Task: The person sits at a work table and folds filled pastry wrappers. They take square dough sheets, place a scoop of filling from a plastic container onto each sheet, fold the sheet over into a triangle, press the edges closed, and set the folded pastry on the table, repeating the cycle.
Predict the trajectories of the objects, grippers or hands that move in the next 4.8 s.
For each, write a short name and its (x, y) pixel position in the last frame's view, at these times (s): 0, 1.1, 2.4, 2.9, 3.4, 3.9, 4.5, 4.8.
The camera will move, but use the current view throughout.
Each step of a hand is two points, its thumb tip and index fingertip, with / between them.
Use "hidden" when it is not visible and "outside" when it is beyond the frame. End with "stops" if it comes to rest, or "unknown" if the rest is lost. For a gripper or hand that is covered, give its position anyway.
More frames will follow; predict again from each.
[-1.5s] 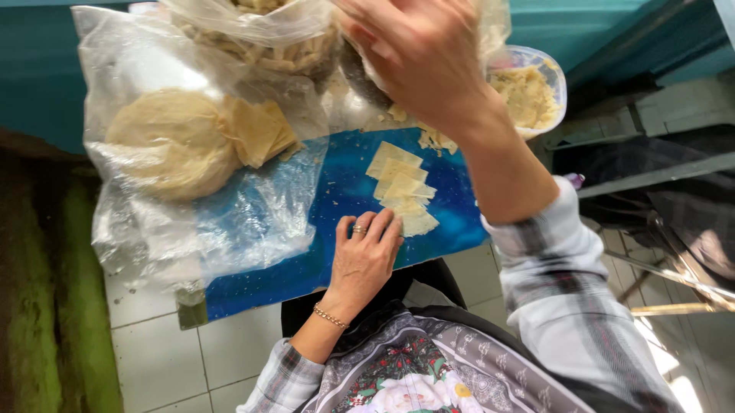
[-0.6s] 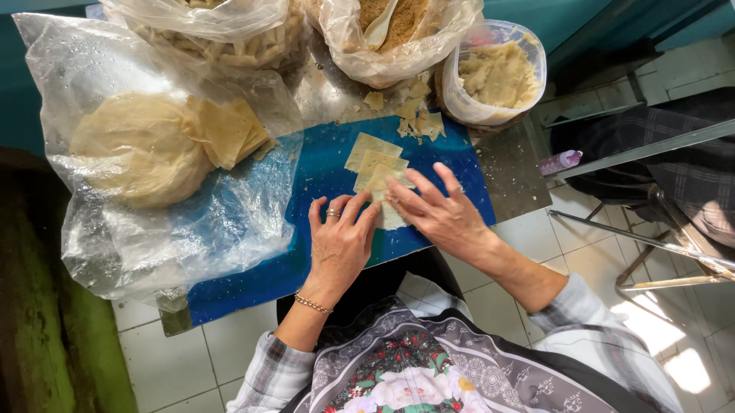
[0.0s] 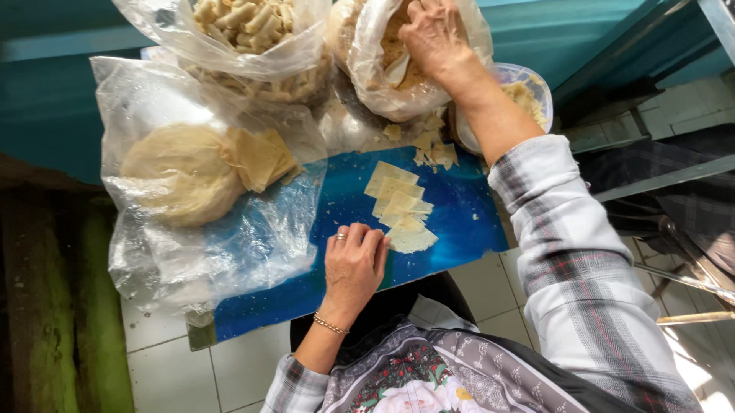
white plastic spoon: (399, 68) (425, 58) (421, 225) (427, 61) hidden hidden hidden hidden
pale yellow pastry wrapper: (411, 237) (411, 237) (413, 240) (410, 237) (410, 233) (405, 235) (403, 237) (396, 229)
left hand: (387, 239)/(380, 240) (386, 236)/(381, 235) (396, 255)/(401, 235) (388, 242)/(379, 238) (389, 242)/(382, 235) (392, 241)/(384, 236) (396, 246)/(394, 237) (378, 233)/(385, 223)
right hand: (423, 39)/(417, 37) (448, 53)/(442, 61) (434, 221)/(435, 214) (453, 70)/(450, 69) (439, 101)/(432, 78) (421, 234)/(426, 229) (406, 254)/(409, 237) (408, 245)/(400, 232)

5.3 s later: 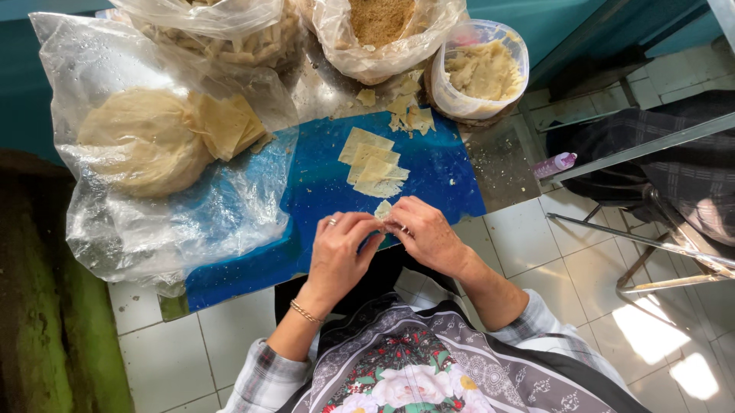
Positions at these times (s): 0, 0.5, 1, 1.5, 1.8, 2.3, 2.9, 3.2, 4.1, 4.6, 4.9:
pale yellow pastry wrapper: (384, 216) (383, 218) (384, 222) (387, 224) (387, 220) (383, 211) outside hidden hidden hidden hidden
pale yellow pastry wrapper: (378, 184) (378, 184) (378, 184) (378, 184) (378, 184) (378, 184) (378, 184) (385, 185) (389, 208) stops
left hand: (379, 234)/(378, 226) (375, 227)/(372, 223) (379, 230)/(374, 230) (382, 227)/(379, 229) (383, 230)/(381, 225) (380, 213)/(375, 210) (358, 207)/(352, 198) (369, 191)/(357, 191) (364, 214)/(358, 217) stops
right hand: (391, 228)/(390, 223) (387, 238)/(388, 227) (391, 233)/(391, 227) (393, 233)/(398, 225) (393, 224)/(394, 216) (386, 221)/(385, 203) (286, 33)/(280, 8) (400, 173)/(411, 165) (482, 118)/(486, 99) (477, 119)/(488, 102) (441, 156)/(432, 145)

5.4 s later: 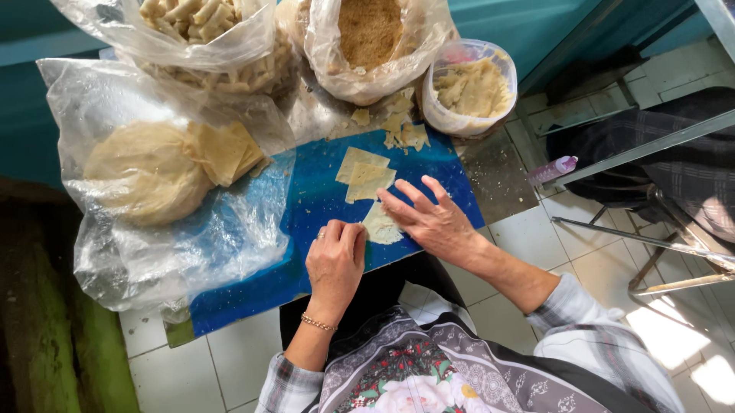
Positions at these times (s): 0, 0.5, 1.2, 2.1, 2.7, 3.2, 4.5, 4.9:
white plastic spoon: hidden hidden (369, 60) (395, 213) (412, 191) hidden (369, 55) (369, 55)
left hand: (362, 233)/(359, 233) (365, 234)/(362, 233) (369, 239)/(366, 236) (371, 235)/(378, 219) (380, 243)/(384, 229) (380, 242)/(383, 229) (373, 245)/(376, 235) (369, 237)/(366, 235)
right hand: (402, 218)/(384, 203) (371, 51)/(385, 49) (387, 41)/(390, 55) (410, 203)/(413, 199) (434, 173)/(434, 172) unknown

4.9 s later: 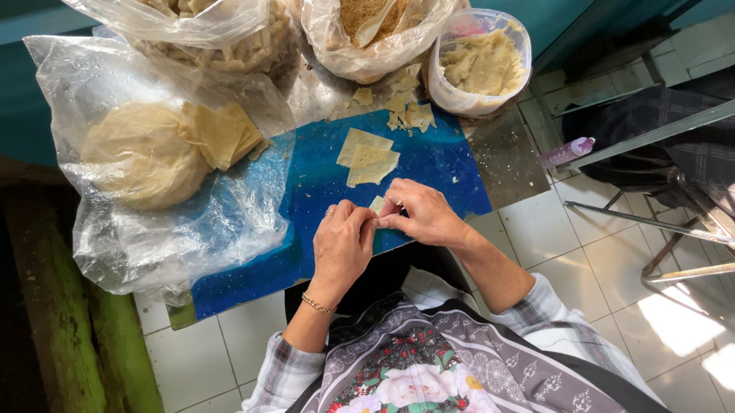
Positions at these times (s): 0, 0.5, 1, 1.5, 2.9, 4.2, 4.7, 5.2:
pale yellow pastry wrapper: (372, 164) (372, 164) (372, 164) (372, 164) (372, 164) (380, 187) (385, 196) (387, 196)
left hand: (373, 221)/(370, 219) (380, 236)/(379, 227) (381, 223)/(379, 222) (382, 223)/(378, 215) (356, 181)/(349, 175) (364, 191)/(355, 189) (368, 206)/(363, 205) (366, 207)/(362, 205)
right hand: (383, 222)/(390, 214) (389, 226)/(390, 221) (393, 228)/(395, 225) (393, 224)/(395, 220) (289, 4)/outside (393, 180)/(397, 170) (482, 103)/(480, 91) (413, 182)/(388, 171)

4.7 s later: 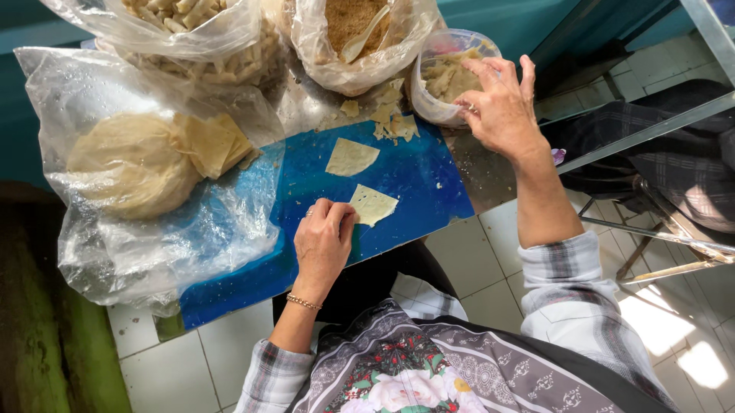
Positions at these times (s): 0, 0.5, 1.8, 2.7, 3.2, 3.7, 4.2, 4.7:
white plastic spoon: (363, 37) (363, 37) (363, 37) (363, 37) (372, 40) (380, 43) (382, 146) (358, 43)
left hand: (355, 215)/(350, 215) (353, 216)/(349, 215) (350, 213)/(347, 213) (338, 197)/(337, 178) (354, 226)/(351, 216) (345, 224)/(345, 215) (339, 226)/(340, 215) (348, 229)/(346, 221)
right hand: (460, 117)/(458, 106) (398, 192)/(374, 181) (394, 202)/(380, 188) (404, 146)/(379, 141) (367, 34)/(368, 38) (416, 37)/(412, 41) (401, 135)/(401, 135) (375, 28)/(375, 36)

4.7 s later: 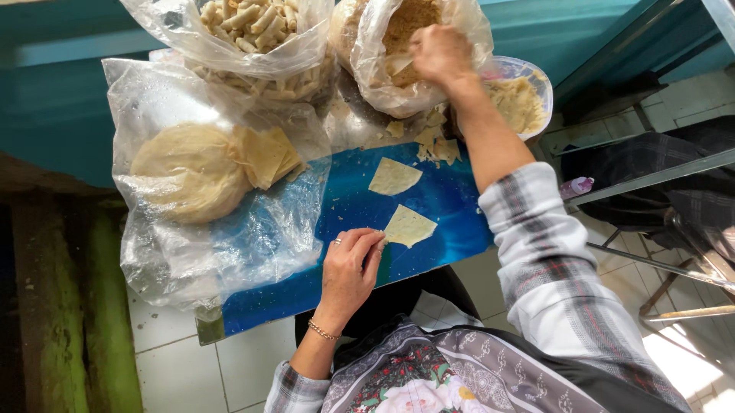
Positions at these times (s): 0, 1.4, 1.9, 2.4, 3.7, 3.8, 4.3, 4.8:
white plastic spoon: (401, 64) (418, 218) (420, 221) (420, 62) (413, 74) stops
left hand: (381, 244)/(379, 236) (397, 248)/(400, 230) (408, 252)/(414, 231) (382, 243)/(371, 233) (396, 252)/(397, 239) (395, 244)/(397, 236) (387, 248)/(385, 245) (393, 251)/(398, 240)
right hand: (415, 49)/(414, 57) (433, 206)/(432, 203) (436, 210)/(434, 207) (440, 44)/(429, 48) (411, 253)/(410, 231) (407, 250)/(404, 232) (406, 239)/(406, 237) (402, 239)/(408, 235)

